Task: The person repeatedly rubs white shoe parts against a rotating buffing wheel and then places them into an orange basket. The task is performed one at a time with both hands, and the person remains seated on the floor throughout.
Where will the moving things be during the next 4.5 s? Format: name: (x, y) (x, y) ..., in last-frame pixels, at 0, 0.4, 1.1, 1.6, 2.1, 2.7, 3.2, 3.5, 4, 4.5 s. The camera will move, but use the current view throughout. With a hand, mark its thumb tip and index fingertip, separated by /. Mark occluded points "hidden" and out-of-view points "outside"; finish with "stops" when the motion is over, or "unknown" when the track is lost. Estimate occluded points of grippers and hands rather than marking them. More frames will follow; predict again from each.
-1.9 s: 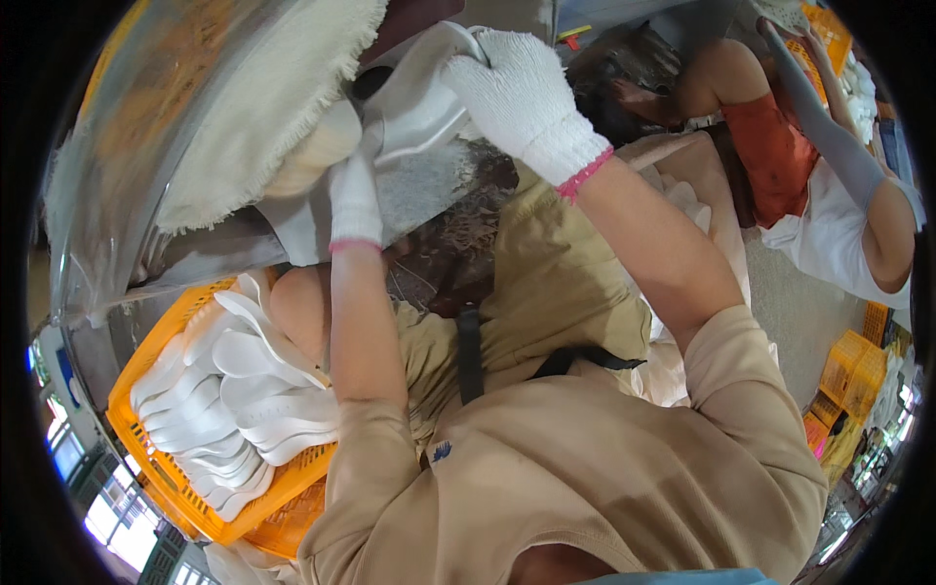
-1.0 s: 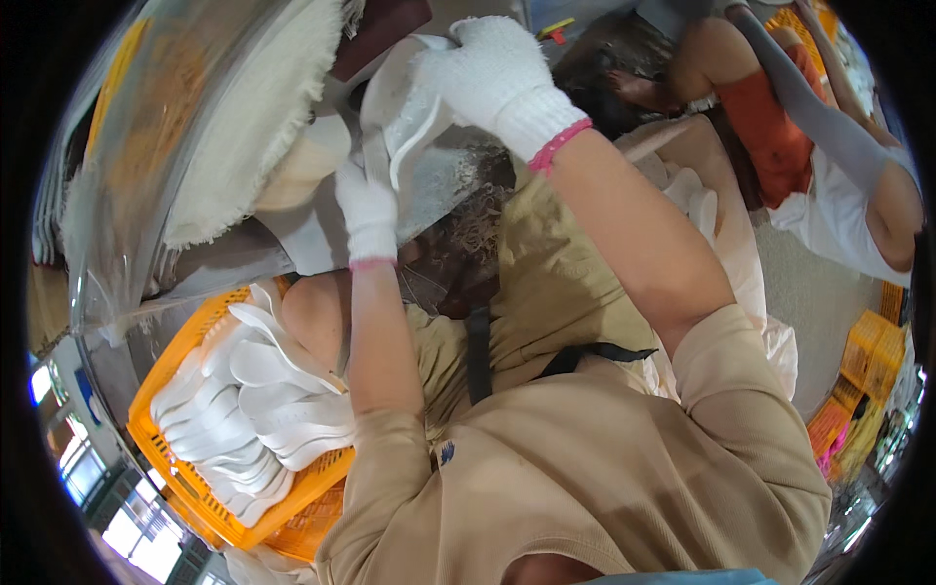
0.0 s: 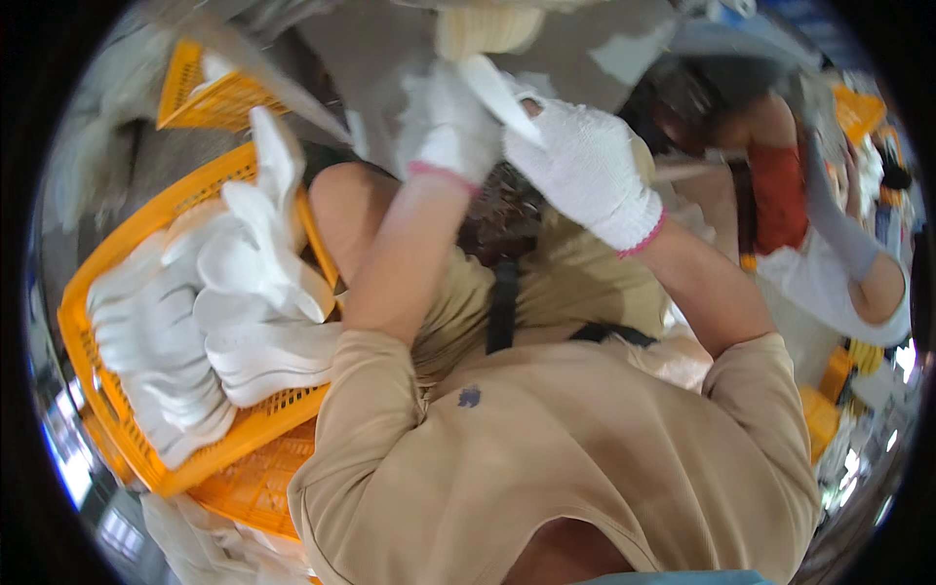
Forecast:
white shoe sole: (494, 97) (489, 85) (514, 145) (494, 105) (479, 85) (515, 164) (498, 172) (500, 121) (540, 167) (516, 123)
left hand: (445, 46)/(490, 54) (498, 71)/(488, 63) (429, 80)/(512, 82) (450, 55)/(500, 51) (439, 58)/(474, 52) (444, 68)/(484, 61) (439, 71)/(454, 78) (448, 84)/(477, 81) (439, 75)/(491, 63) (446, 48)/(490, 38)
right hand: (505, 130)/(509, 109) (483, 100)/(502, 83) (500, 208)/(514, 156) (478, 135)/(502, 95) (455, 112)/(494, 81) (468, 114)/(487, 83) (481, 138)/(496, 102) (500, 194)/(530, 152) (591, 218)/(583, 203) (537, 109)/(528, 102)

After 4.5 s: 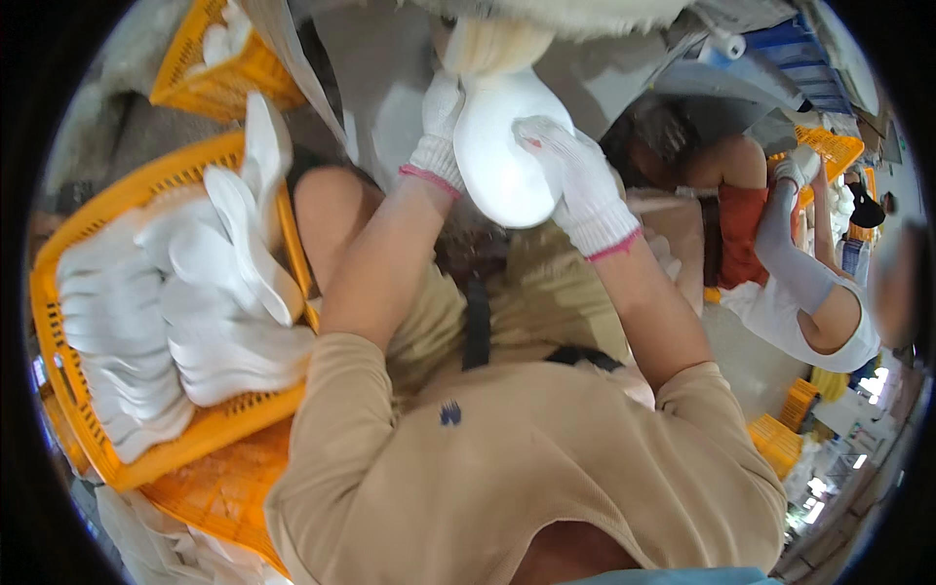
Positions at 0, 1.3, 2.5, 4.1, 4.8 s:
white shoe sole: (505, 143) (496, 164) hidden hidden hidden
white shoe sole: (249, 244) (249, 244) (594, 193) (522, 60) (566, 106)
left hand: (448, 64)/(490, 59) (428, 111)/(470, 105) (570, 131)/(570, 124) (497, 64)/(474, 53) (563, 100)/(569, 111)
right hand: (528, 131)/(519, 124) (513, 195)/(512, 173) (631, 274)/(643, 251) (597, 58)/(606, 62) (597, 194)/(589, 174)

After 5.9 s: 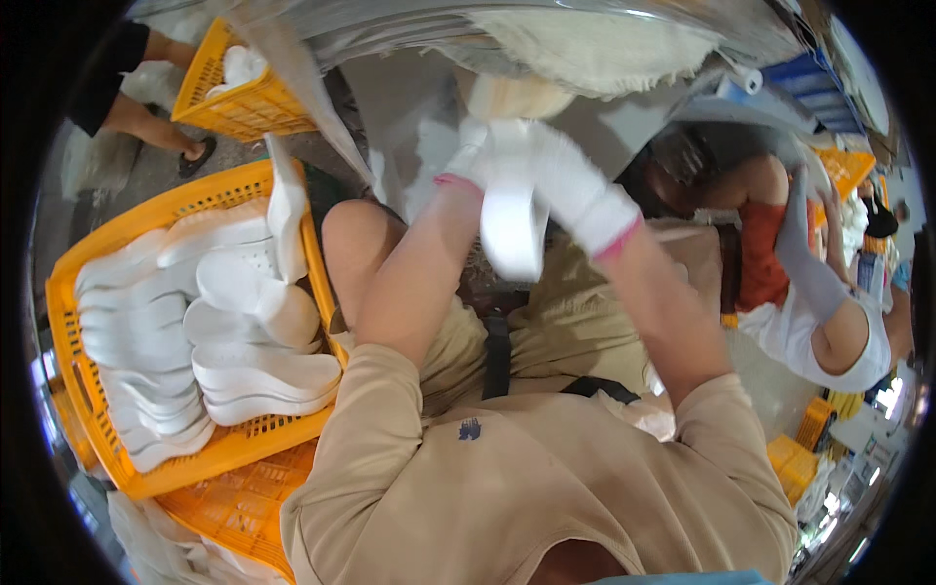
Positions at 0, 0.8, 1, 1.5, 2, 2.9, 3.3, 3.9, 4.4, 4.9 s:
white shoe sole: (512, 205) (504, 153) (500, 153) (498, 143) (547, 235) (607, 179) (635, 153) (606, 170) (589, 158) (593, 166)
left hand: (452, 70)/(516, 82) (464, 107)/(503, 103) (475, 108)/(522, 115) (467, 111)/(510, 112) (487, 119)/(524, 123) (566, 92)/(581, 89) (630, 118)/(611, 94) (639, 106)/(618, 80) (630, 175)/(601, 120) (632, 184)/(603, 134)
right hand: (477, 172)/(483, 163) (491, 170)/(520, 142) (482, 179)/(515, 143) (477, 173)/(517, 137) (538, 226)/(548, 182) (611, 134)/(607, 118) (626, 178)/(635, 139) (601, 85)/(564, 91) (608, 124)/(565, 126) (620, 136)/(583, 131)

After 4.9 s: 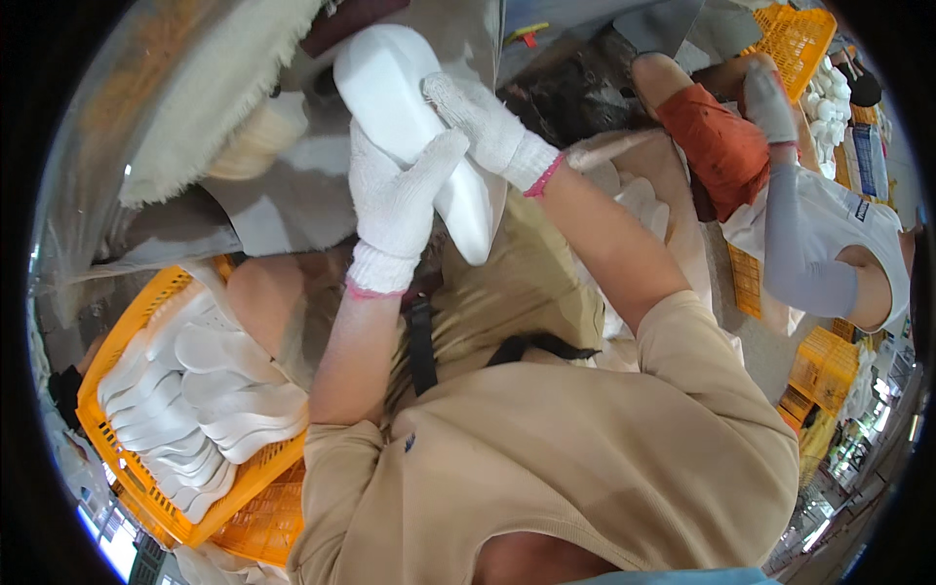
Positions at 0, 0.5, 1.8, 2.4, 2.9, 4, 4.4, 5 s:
white shoe sole: (417, 135) (372, 235) (354, 193) hidden hidden hidden hidden hidden
white shoe sole: (212, 285) (212, 285) (212, 285) (194, 266) (407, 257) (366, 130) (439, 74) (420, 150)
left hand: (452, 139)/(407, 97) (289, 172)/(330, 142) (299, 158)/(361, 134) (229, 264)/(192, 269) (447, 314)/(451, 279) (348, 156)/(333, 145) (406, 58)/(421, 48) (424, 129)/(417, 120)
right hand: (434, 88)/(415, 95) (326, 226)/(366, 162) (384, 243)/(383, 226) (618, 277)/(623, 249) (543, 209)/(527, 197) (393, 46)/(414, 43) (470, 100)/(512, 29) (394, 39)/(434, 31)

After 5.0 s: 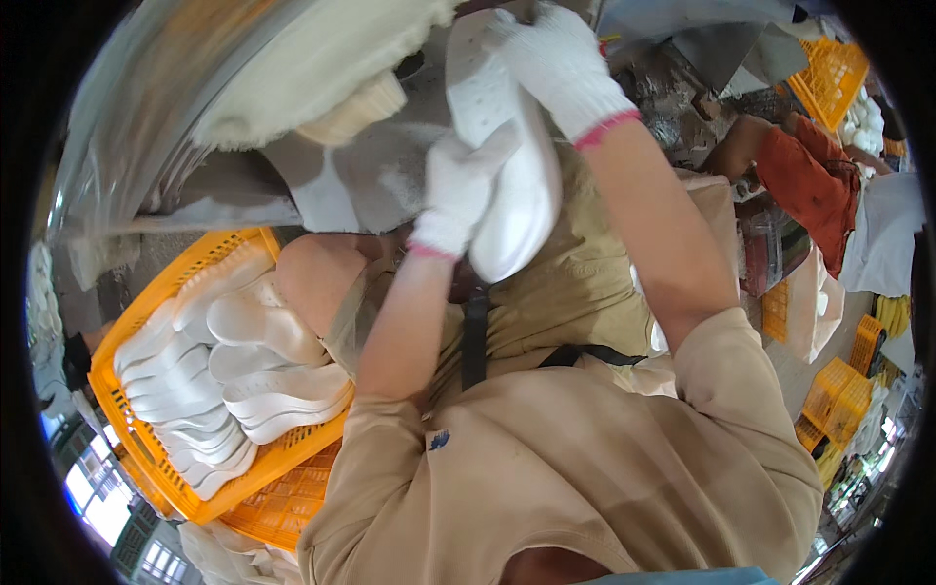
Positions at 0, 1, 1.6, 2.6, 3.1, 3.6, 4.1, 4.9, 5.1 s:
white shoe sole: (505, 143) (384, 139) (419, 211) (377, 145) (436, 233) (533, 151) (549, 131) (562, 143) (546, 117)
left hand: (509, 123)/(496, 114) (378, 107)/(413, 85) (383, 108)/(449, 92) (353, 124)/(387, 99) (402, 122)/(450, 114) (469, 87)/(503, 63) (464, 60)/(489, 53) (587, 114)/(539, 72) (536, 42)/(501, 35)
right hand: (491, 30)/(524, 28) (390, 159)/(406, 132) (399, 236)/(423, 178) (373, 168)/(408, 132) (401, 235)/(411, 162) (517, 149)/(525, 100) (506, 109)/(513, 74) (555, 67)/(513, 77) (506, 37)/(471, 57)

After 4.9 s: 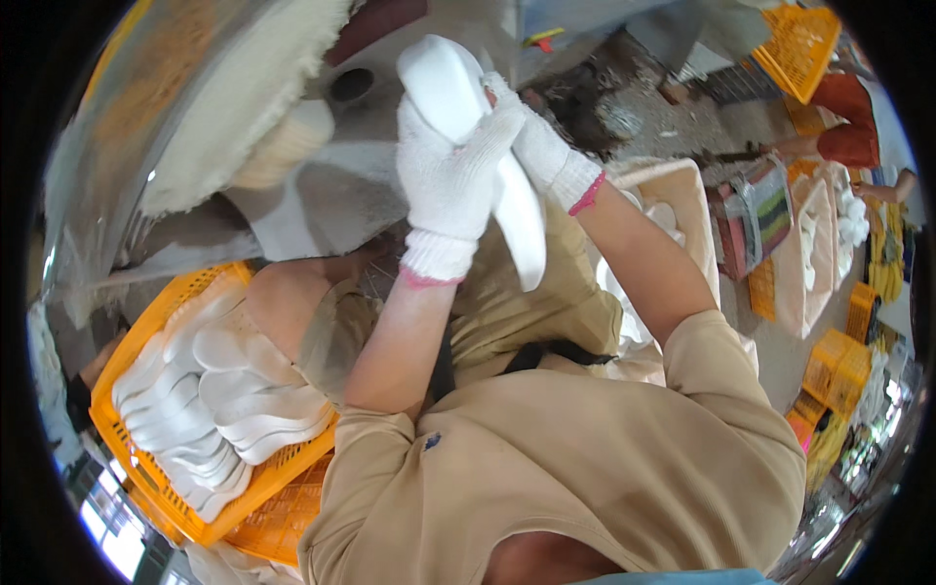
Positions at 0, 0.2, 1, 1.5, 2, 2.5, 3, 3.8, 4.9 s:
white shoe sole: (480, 154) (475, 134) (471, 135) (451, 194) (420, 214) (452, 170) (683, 261) (668, 262) (668, 262)
white shoe sole: (249, 354) (249, 354) (249, 354) (249, 354) (249, 354) (249, 354) (257, 337) (389, 192) (389, 176)
left hand: (511, 118)/(460, 83) (455, 53)/(425, 51) (459, 77)/(425, 63) (425, 166)/(388, 138) (305, 190)/(336, 155) (333, 160)/(370, 146) (230, 336)/(221, 349) (385, 174)/(387, 159) (398, 156)/(387, 141)
right hand: (485, 73)/(449, 89) (436, 50)/(407, 74) (434, 60)/(403, 79) (417, 170)/(413, 160) (343, 245)/(381, 178) (404, 230)/(412, 189) (652, 248)/(666, 223) (575, 300)/(598, 252) (494, 447)/(497, 446)

